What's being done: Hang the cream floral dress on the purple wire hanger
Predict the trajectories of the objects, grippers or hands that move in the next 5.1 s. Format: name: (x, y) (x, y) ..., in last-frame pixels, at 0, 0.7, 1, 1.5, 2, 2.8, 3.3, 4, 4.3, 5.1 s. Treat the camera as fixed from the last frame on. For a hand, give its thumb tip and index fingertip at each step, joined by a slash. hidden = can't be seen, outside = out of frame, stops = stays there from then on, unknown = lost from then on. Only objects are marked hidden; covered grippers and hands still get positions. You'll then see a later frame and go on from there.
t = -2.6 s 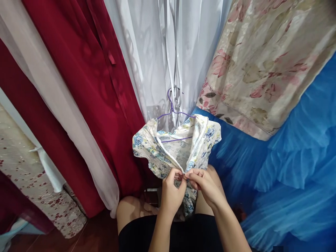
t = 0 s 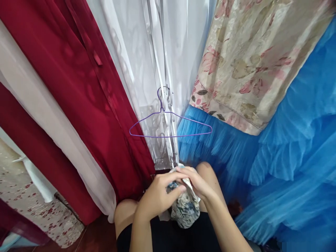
cream dress with blue floral print: (185, 200) (188, 171) (173, 165) (169, 155) (174, 158) (157, 199) (142, 206) (172, 155) (171, 152) (175, 161)
purple wire hanger: (165, 120) (165, 120) (165, 120) (165, 120) (165, 120) (123, 146) (124, 163) (174, 106) (177, 109) (173, 117)
left hand: (183, 182)/(188, 173) (160, 175)/(152, 180) (147, 161)/(143, 165) (124, 128)/(127, 124) (136, 125)/(135, 130) (131, 119)/(136, 132) (167, 124)/(173, 131) (132, 147)/(144, 140) (149, 149)/(149, 143) (164, 168)/(162, 162)
right hand: (178, 168)/(179, 175) (214, 133)/(211, 132) (190, 120)/(191, 123) (189, 121)/(190, 123) (196, 124)/(192, 122) (178, 181)/(162, 160) (178, 164)/(173, 138) (203, 128)/(210, 109) (203, 131)/(212, 116) (179, 166)/(180, 175)

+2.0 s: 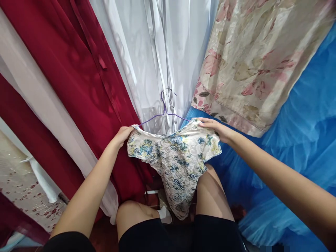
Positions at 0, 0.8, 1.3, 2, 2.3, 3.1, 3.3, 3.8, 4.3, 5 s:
cream dress with blue floral print: (176, 160) (159, 200) (145, 207) (174, 157) (173, 154) (177, 163) (177, 161) (181, 156) (181, 156) (182, 162)
purple wire hanger: (166, 120) (127, 147) (129, 164) (177, 108) (180, 111) (176, 120) stops
left hand: (138, 126)/(138, 131) (134, 121)/(139, 134) (169, 126)/(175, 132) (135, 149)/(146, 141) (151, 150)/(151, 145) (166, 170)/(164, 164) (168, 171)/(166, 166) (175, 180)/(169, 173) (195, 188)/(197, 190) (183, 154)/(182, 142)
right hand: (198, 126)/(194, 123) (181, 183)/(166, 162) (180, 166)/(175, 140) (205, 130)/(212, 111) (205, 133)/(214, 118) (181, 167)/(182, 177) (179, 170)/(181, 176) (186, 179)/(192, 187) (197, 163)/(198, 171) (189, 126)/(190, 132)

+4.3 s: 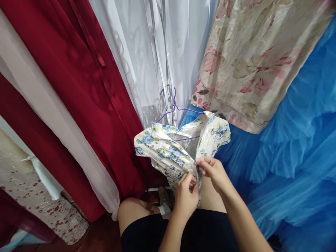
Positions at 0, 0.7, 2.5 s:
cream dress with blue floral print: (181, 154) (182, 159) (204, 195)
left hand: (195, 185)/(197, 186) (183, 152)/(182, 140) (191, 177)/(196, 166)
right hand: (197, 161)/(197, 169) (189, 125)/(189, 130) (205, 176)/(192, 179)

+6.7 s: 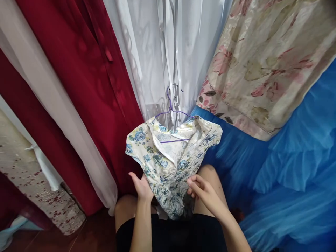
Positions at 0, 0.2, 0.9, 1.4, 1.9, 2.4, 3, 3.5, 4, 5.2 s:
cream dress with blue floral print: (172, 167) (170, 165) (177, 157) (176, 155) (173, 159) (171, 148) (179, 173) (183, 195) (208, 174) (175, 157)
left hand: (142, 166)/(150, 161) (155, 169)/(151, 163) (180, 183)/(181, 184) (184, 192)/(186, 194) (175, 130)/(178, 128) (120, 122)/(123, 124) (148, 160)/(150, 161) (179, 166)/(180, 162) (183, 186)/(182, 189) (135, 123)/(131, 116)
right hand: (186, 179)/(187, 184) (173, 171)/(177, 175) (179, 174)/(181, 182) (176, 125)/(177, 128) (179, 131)/(182, 138) (178, 151)/(182, 157) (198, 171)/(196, 173) (179, 183)/(179, 186) (224, 123)/(225, 127) (205, 124)/(204, 129)

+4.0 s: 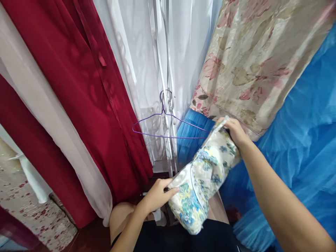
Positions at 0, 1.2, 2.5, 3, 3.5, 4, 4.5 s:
cream dress with blue floral print: (204, 176) (172, 161) (146, 198) (172, 160) (173, 164) stops
purple wire hanger: (165, 122) (165, 122) (164, 152) (172, 114) (175, 120) stops
left hand: (180, 190)/(179, 193) (130, 128)/(126, 121) (176, 149)/(177, 139) (150, 158)/(148, 151) (169, 176)/(166, 166) (171, 178)/(165, 166) (172, 180)/(167, 168)
right hand: (217, 126)/(218, 129) (199, 127)/(199, 132) (188, 167)/(189, 146) (197, 137)/(198, 115) (180, 175)/(179, 184) (178, 177)/(180, 184) (180, 178)/(182, 183)

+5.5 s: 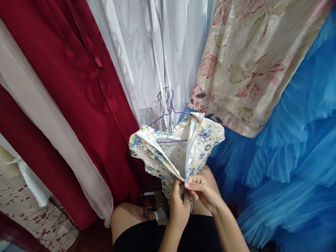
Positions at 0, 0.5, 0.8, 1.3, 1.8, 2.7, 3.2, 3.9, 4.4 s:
cream dress with blue floral print: (176, 153) (175, 161) (176, 156) (175, 154) (175, 153) (176, 161) (180, 153) (201, 183) (191, 199)
left hand: (189, 187)/(189, 183) (184, 184)/(186, 181) (175, 168)/(171, 162) (172, 175)/(169, 167) (186, 182)/(189, 184) (173, 127)/(175, 129) (130, 143)/(130, 150) (182, 167)/(186, 170) (173, 195)/(172, 196)
right hand: (184, 184)/(189, 189) (184, 180)/(187, 186) (177, 165)/(178, 166) (172, 163)/(174, 168) (184, 156)/(187, 166) (176, 135)/(182, 141) (180, 155)/(186, 163) (194, 171)/(183, 171) (192, 180)/(198, 185)

